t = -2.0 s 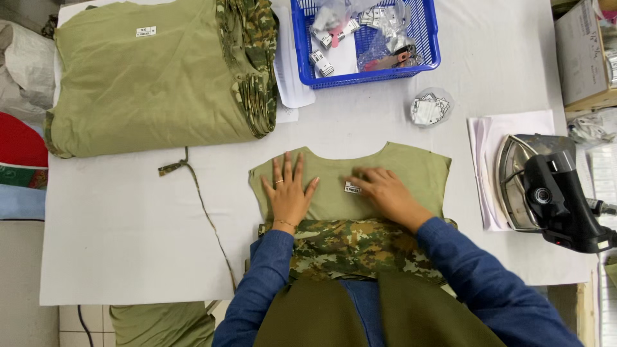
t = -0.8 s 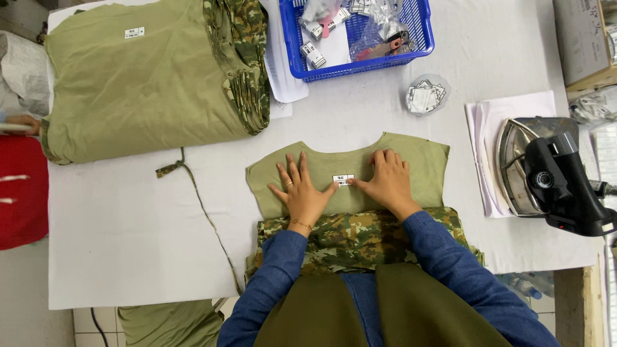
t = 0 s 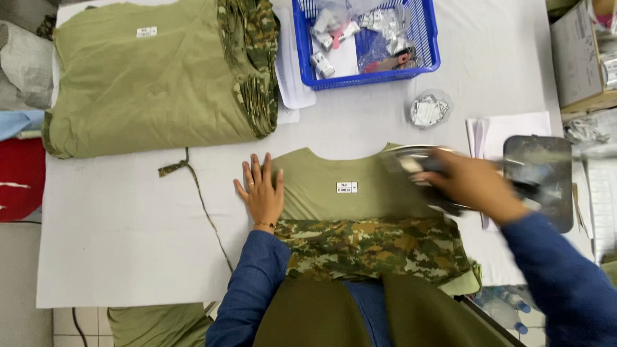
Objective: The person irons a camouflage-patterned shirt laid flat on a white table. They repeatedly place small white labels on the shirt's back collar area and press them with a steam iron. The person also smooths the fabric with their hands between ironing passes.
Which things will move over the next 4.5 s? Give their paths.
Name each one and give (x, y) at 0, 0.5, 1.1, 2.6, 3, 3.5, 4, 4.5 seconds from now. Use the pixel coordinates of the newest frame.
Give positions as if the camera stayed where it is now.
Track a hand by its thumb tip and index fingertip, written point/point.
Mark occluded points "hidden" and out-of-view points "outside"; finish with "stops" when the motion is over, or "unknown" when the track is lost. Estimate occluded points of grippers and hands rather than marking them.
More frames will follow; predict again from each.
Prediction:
black steam iron: (451, 180) (409, 180) (540, 194) stops
left hand: (280, 174)/(268, 155) (265, 172)/(258, 157) (319, 208)/(317, 200) (303, 165)/(291, 167) (293, 158)/(290, 162) (286, 161)/(284, 159) (324, 183)/(314, 159) (309, 171)/(292, 151)
right hand: (425, 178)/(428, 160) (376, 181)/(389, 165) (387, 224)/(393, 209) (392, 192)/(412, 166) (412, 159)/(412, 164) (413, 152)/(416, 148) (416, 163)/(441, 141) (426, 110)/(435, 108)

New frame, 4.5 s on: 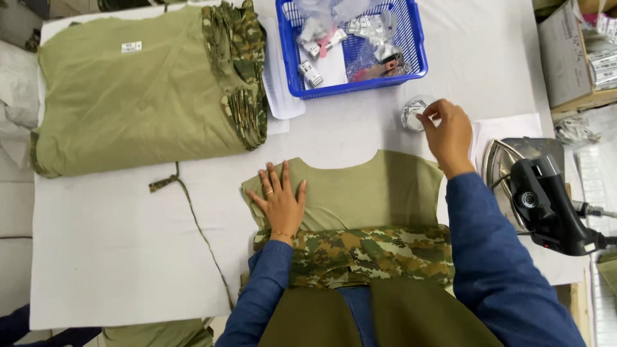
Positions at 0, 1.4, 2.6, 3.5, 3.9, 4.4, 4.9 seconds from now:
black steam iron: (536, 198) (536, 198) (536, 198) (429, 186) (373, 188) (538, 192) (543, 196)
left hand: (304, 183)/(286, 163) (348, 211)/(340, 208) (335, 196)/(305, 171) (270, 183)/(249, 167) (262, 185)/(244, 171) (265, 185)/(250, 169) (351, 256)/(343, 247)
right hand: (420, 118)/(428, 115) (344, 201)/(344, 188) (351, 194)/(369, 186) (398, 190)/(413, 171) (337, 202)/(346, 176) (534, 157)/(564, 163) (360, 239)/(365, 247)

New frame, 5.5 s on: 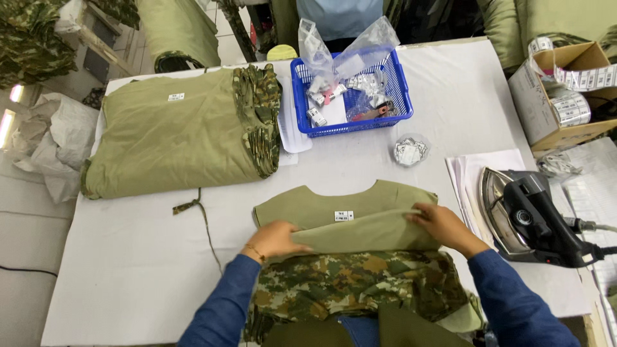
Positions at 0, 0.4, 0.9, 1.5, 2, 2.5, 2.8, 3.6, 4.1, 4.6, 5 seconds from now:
black steam iron: (528, 217) (528, 217) (528, 217) (528, 217) (528, 217) (528, 217) (528, 217) (528, 217) (534, 213) (484, 207) (340, 217)
small white label: hidden hidden hidden (416, 148) (352, 221) (342, 226) (343, 225) stops
olive and camouflage shirt panel: (355, 235) (348, 223) stops
left hand: (311, 246)/(301, 235) (294, 195)/(294, 198) (338, 237)/(341, 217) (322, 214)/(314, 192) (353, 218)/(358, 215) (339, 224)/(336, 220) (343, 228)/(335, 219) (338, 225)/(307, 197) (319, 215)/(297, 197) (282, 214)/(273, 202) (270, 216)/(259, 208)
right hand: (411, 218)/(412, 213) (409, 197)/(406, 192) (387, 216)/(388, 202) (406, 150)/(412, 142) (356, 233)/(354, 224) (433, 190)/(438, 185) (352, 226)/(352, 219) (357, 223)/(369, 216) (500, 204)/(497, 184) (451, 192)/(467, 183) (310, 237)/(314, 210)

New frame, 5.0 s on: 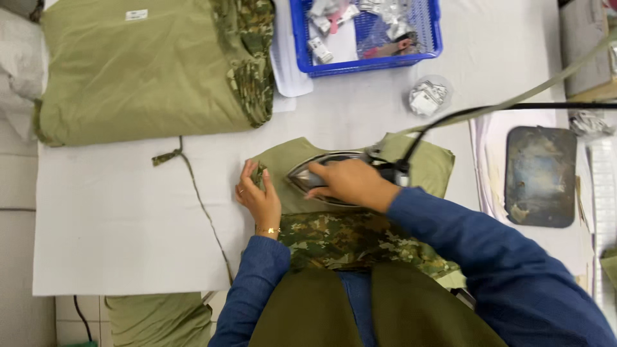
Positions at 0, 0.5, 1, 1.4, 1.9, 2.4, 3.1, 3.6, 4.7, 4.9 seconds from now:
black steam iron: (345, 178) (539, 179) (547, 182) stops
olive and camouflage shirt panel: hidden hidden (354, 241) (352, 237) (351, 206) (350, 182) stops
left hand: (265, 173)/(252, 163) (276, 169)/(270, 161) (356, 237)/(352, 223) (306, 231)/(315, 234) (286, 219)/(287, 204) (281, 154)/(279, 152) (316, 167)/(302, 144) (315, 167)/(301, 144) (341, 191)/(346, 186) (341, 190)/(341, 191)
right hand: (310, 200)/(315, 169) (531, 144)/(555, 148) (359, 239)/(360, 236) (399, 230)/(396, 218) (426, 210)/(419, 193) (424, 145)/(428, 142) (429, 111)/(431, 106) (432, 97)/(432, 93) (373, 169)/(375, 164) (399, 145)/(405, 129)

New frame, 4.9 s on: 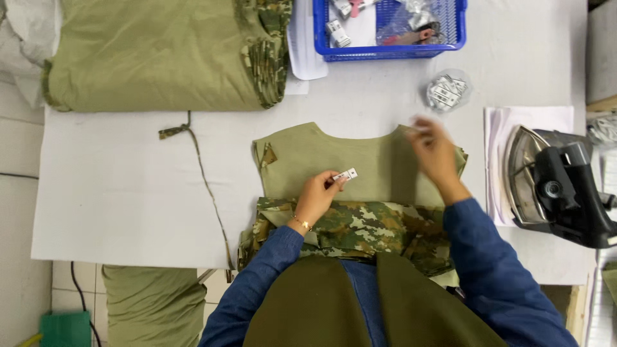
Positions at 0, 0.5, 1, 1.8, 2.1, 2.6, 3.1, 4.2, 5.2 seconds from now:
black steam iron: (557, 187) (557, 187) (557, 187) (557, 187) (557, 187) (482, 170) (391, 168) (560, 192) (560, 192)
left hand: (346, 180)/(345, 181) (339, 170)/(311, 141) (341, 174)/(310, 138) (340, 174)/(314, 139) (322, 160)/(302, 137) (281, 152)/(267, 132) (280, 171)/(275, 160) (297, 146)/(290, 141) (302, 146)/(291, 145)
right hand: (408, 138)/(416, 122) (366, 172)/(381, 162) (364, 172)/(381, 163) (362, 172)/(381, 167) (474, 166)/(481, 146) (459, 160)/(475, 147) (360, 181)/(372, 158) (414, 161)/(423, 158) (447, 106)/(453, 101)

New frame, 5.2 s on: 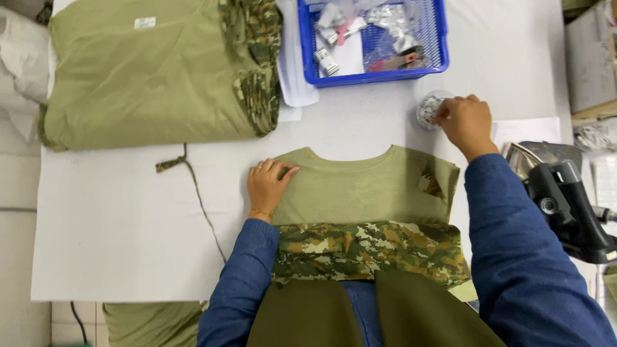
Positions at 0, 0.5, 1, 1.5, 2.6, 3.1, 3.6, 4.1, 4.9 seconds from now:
black steam iron: (557, 202) (557, 202) (557, 202) (557, 202) (552, 194) (394, 184) (474, 185) (561, 206) (561, 206)
small white label: hidden hidden (452, 121) (355, 190) (349, 192) (349, 192) (349, 192) (349, 192) hidden
left hand: (297, 170)/(286, 169) (298, 170)/(292, 166) (294, 170)/(297, 170) (327, 189)/(300, 164) (287, 181)/(272, 162) (243, 181)/(247, 172) (248, 181)/(250, 175) (287, 195)/(286, 189) (284, 185)/(281, 179)
right hand: (437, 120)/(442, 115) (439, 125)/(445, 118) (446, 115)/(445, 111) (364, 194)/(383, 184) (547, 162)/(587, 166) (363, 204)/(368, 187) (452, 165)/(470, 155) (443, 206)/(446, 204) (417, 176)/(421, 167)

